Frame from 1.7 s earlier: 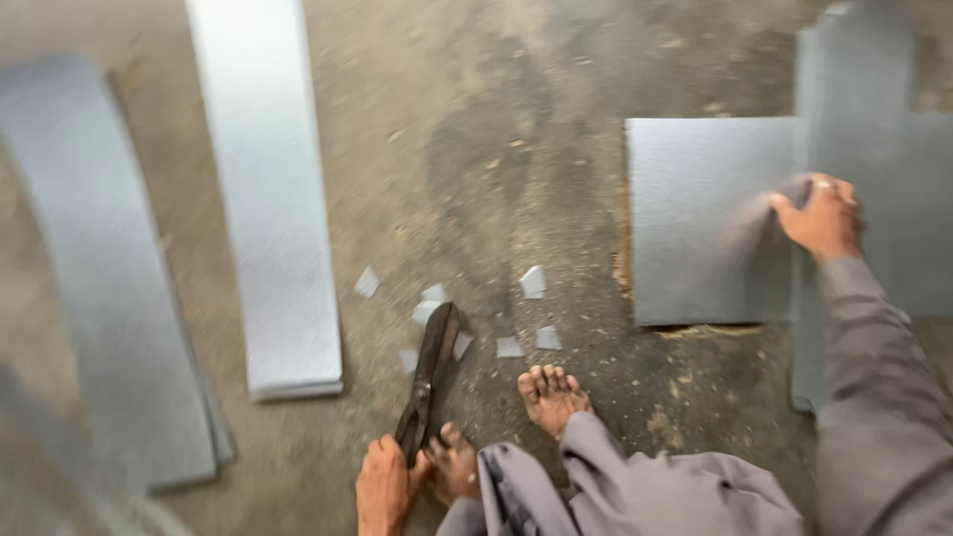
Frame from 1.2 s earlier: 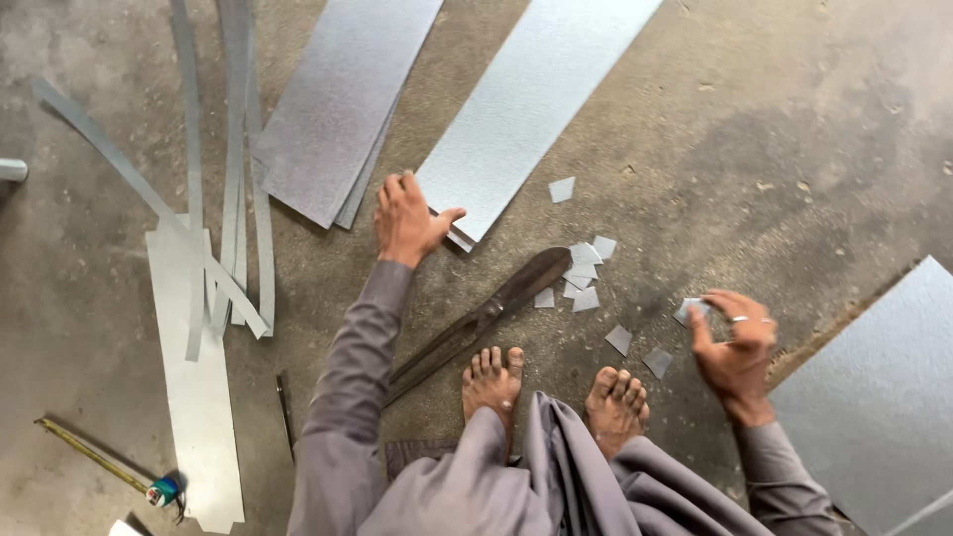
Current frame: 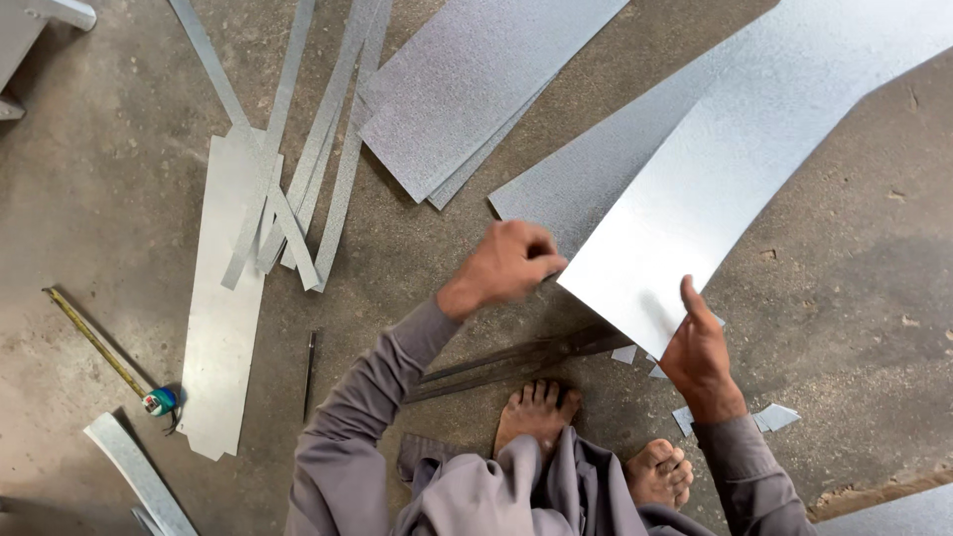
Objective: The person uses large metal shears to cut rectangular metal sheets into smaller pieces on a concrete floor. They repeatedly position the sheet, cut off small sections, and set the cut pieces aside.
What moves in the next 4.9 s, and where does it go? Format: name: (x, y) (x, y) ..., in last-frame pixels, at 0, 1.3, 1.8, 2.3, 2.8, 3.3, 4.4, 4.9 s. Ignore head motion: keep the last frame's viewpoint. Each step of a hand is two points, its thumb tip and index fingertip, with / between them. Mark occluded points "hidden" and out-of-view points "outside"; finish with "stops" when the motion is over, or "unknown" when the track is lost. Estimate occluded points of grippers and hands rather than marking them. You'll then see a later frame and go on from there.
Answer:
long rectangular metal sheet: (722, 164) (788, 221) (782, 226) (818, 214) outside (744, 261) (792, 216) (747, 295)
thin bunch of long rectangular metal sheets: (476, 82) (504, 64) (485, 61) (512, 62) (721, 191) (707, 239) (751, 182) (716, 255)
left hand: (563, 238)/(544, 249) (407, 116)/(402, 124) (387, 91)/(381, 92) (476, 91)/(478, 85) (606, 355)/(600, 331) (600, 375)/(611, 383) (554, 290)/(552, 287) (521, 343)/(525, 330)
right hand: (679, 274)/(652, 273) (701, 356)/(687, 350) (696, 355)/(682, 352) (734, 361)/(719, 363) (845, 470)/(843, 479) (657, 393)/(656, 388) (690, 409)/(675, 405) (918, 319)/(856, 319)

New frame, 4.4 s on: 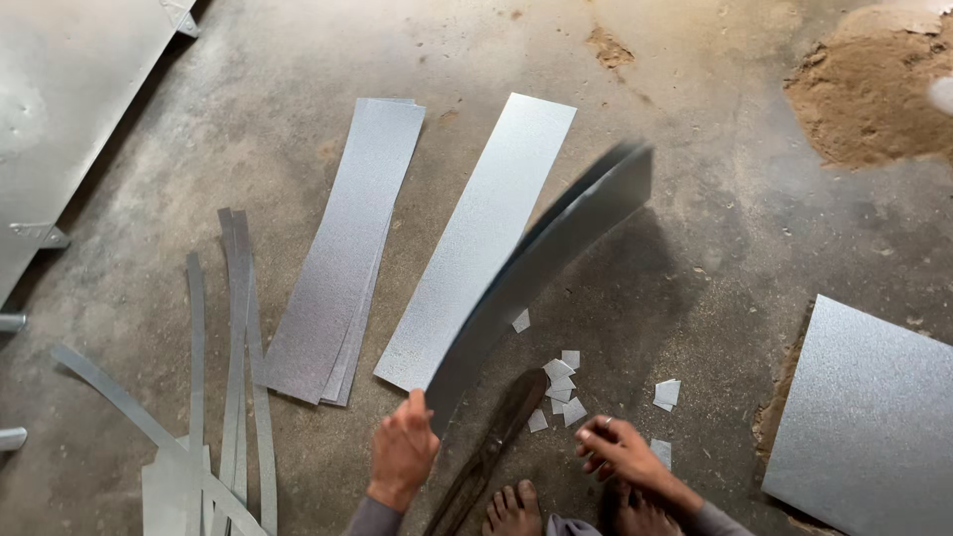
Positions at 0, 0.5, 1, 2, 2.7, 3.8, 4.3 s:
long rectangular metal sheet: (529, 268) (556, 326) (663, 269) (727, 233) (798, 202) (720, 215) (645, 334)
thin bunch of long rectangular metal sheets: (524, 265) (552, 318) hidden hidden hidden hidden hidden
left hand: (424, 405)/(423, 404) (435, 468)/(433, 454) (474, 396)/(472, 396) (604, 305)/(606, 296) (593, 301)/(598, 297) (597, 384)/(603, 390) (591, 483)/(590, 473)
right hand: (575, 427)/(573, 435) (614, 275)/(595, 297) (825, 201)/(813, 200) (895, 280)/(915, 304) outside (885, 76)/(901, 91) (666, 190)/(698, 205)

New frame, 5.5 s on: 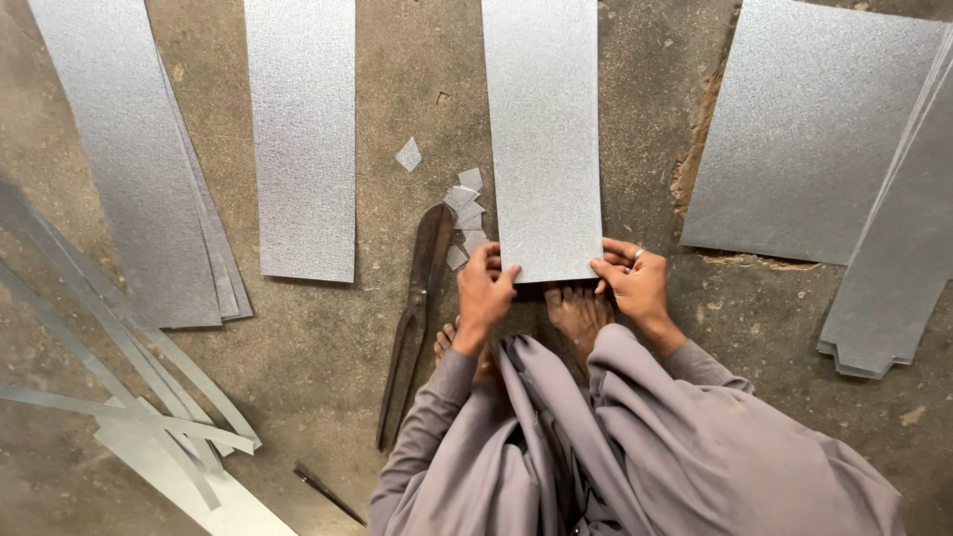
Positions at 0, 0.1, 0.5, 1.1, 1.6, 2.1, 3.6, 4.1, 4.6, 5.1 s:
long rectangular metal sheet: (545, 131) (546, 133) (545, 137) (546, 152) (545, 153) (545, 155) (537, 58) (536, 56) (540, 90) (545, 164)
left hand: (522, 258)/(504, 237) (529, 271)/(502, 236) (532, 278)/(498, 238) (520, 275)/(504, 243) (524, 283)/(500, 245) (517, 281)/(513, 241) (507, 248)/(504, 207) (504, 248)/(505, 198) (516, 260)/(509, 222) (517, 284)/(511, 248)
right hand: (590, 257)/(595, 234) (590, 262)/(598, 233) (590, 278)/(602, 238) stops

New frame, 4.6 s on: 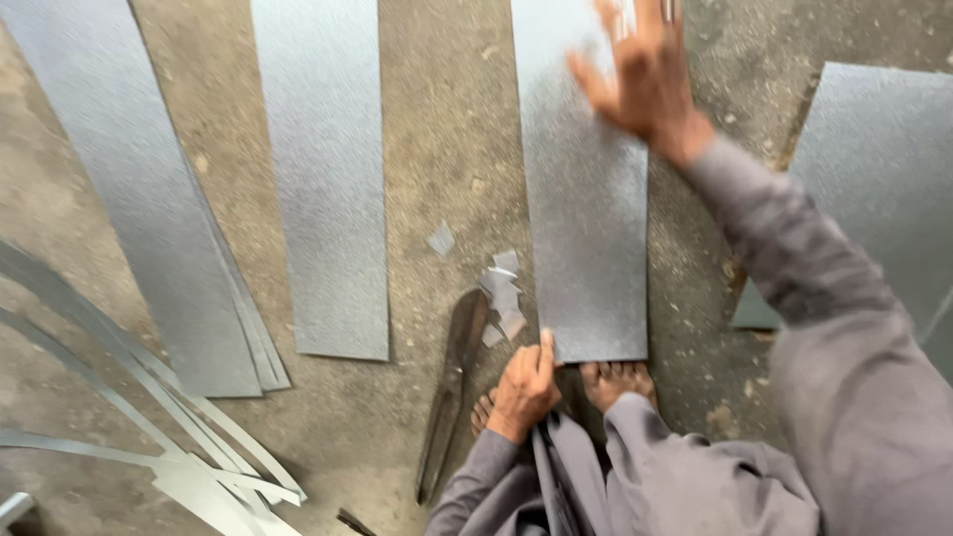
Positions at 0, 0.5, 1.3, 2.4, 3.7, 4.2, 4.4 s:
large metal shears: (451, 387) (451, 387) (451, 387) (457, 374) (509, 350) (517, 341) (523, 335)
long rectangular metal sheet: (584, 171) (587, 244) (593, 234) (568, 195) (564, 213) (567, 200) (563, 194)
left hand: (559, 352)/(551, 315) (557, 364)/(551, 331) (559, 366)/(551, 333) (447, 480)/(438, 458) (524, 457)/(507, 439) (525, 479)/(502, 468) (525, 476)/(499, 468)
right hand: (565, 49)/(587, 12) (644, 374)/(633, 333) (634, 347)/(636, 320) (564, 286)/(578, 268) (552, 314)/(561, 289) stops

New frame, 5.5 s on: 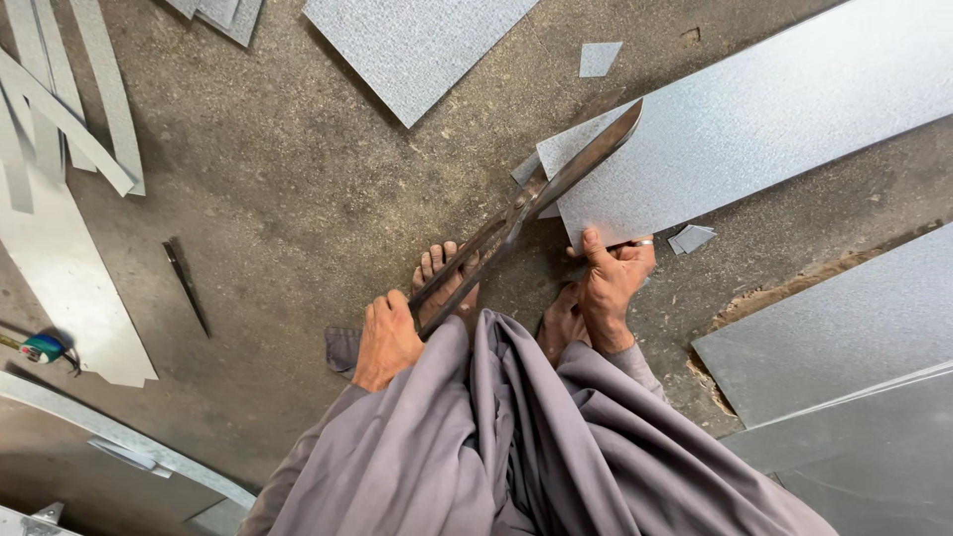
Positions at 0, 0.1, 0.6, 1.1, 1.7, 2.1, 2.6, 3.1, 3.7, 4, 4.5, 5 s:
large metal shears: (521, 216) (522, 214) (521, 212) (507, 213) (486, 290) (531, 277) (533, 279) (527, 274) (544, 279) (540, 277) (539, 273) (494, 282)
long rectangular metal sheet: (752, 116) (752, 117) (753, 115) (731, 136) (690, 186) (682, 194) (682, 195) (687, 195) (694, 192) (695, 192) (692, 186) (705, 191)
left hand: (445, 327)/(399, 306) (444, 324)/(399, 307) (442, 328)/(400, 306) (415, 314)/(402, 304) (366, 356)/(367, 306) (381, 333)/(399, 273) (391, 331)/(399, 272) (388, 322)/(379, 292) (414, 322)/(400, 286) (401, 325)/(391, 295) (396, 318)/(387, 291) (345, 327)/(353, 274)
right hand: (591, 228)/(615, 212) (592, 227)/(614, 211) (590, 223)/(608, 217) (578, 240)/(593, 248) (610, 275)/(606, 268) (616, 286)/(607, 283) (616, 284)/(608, 282) (621, 284)/(610, 282) (616, 289)/(603, 288) (615, 283)/(602, 289) (613, 283)/(603, 283) (633, 284)/(634, 286)

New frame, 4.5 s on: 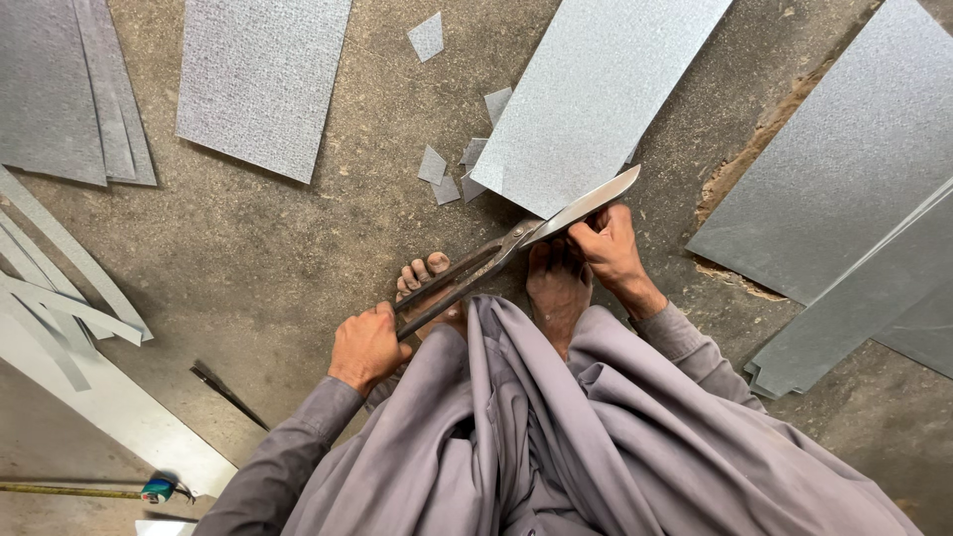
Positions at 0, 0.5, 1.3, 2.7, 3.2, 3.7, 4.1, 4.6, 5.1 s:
large metal shears: (512, 244) (474, 273) (477, 223) (492, 223) (492, 219) (498, 222) (499, 218) (500, 221) (500, 211)
long rectangular metal sheet: (596, 92) (616, 90) (648, 129) (643, 142) (638, 150) (635, 141) (631, 141) (630, 141) (637, 124)
left hand: (398, 345)/(380, 324) (352, 372)/(341, 323) (304, 234)/(306, 179) (311, 211)/(319, 172) (331, 196)/(326, 162) (326, 199)/(323, 180) (338, 191)/(328, 176) (327, 202)/(333, 162) (335, 194)/(334, 173)
right hand: (571, 222)/(562, 226) (594, 214)/(598, 214) (655, 241)/(662, 243) (652, 241)/(661, 251) (657, 241)/(670, 250) (647, 245)/(654, 246) (642, 242)/(655, 245) (635, 243)/(642, 243) (635, 241)/(640, 240)

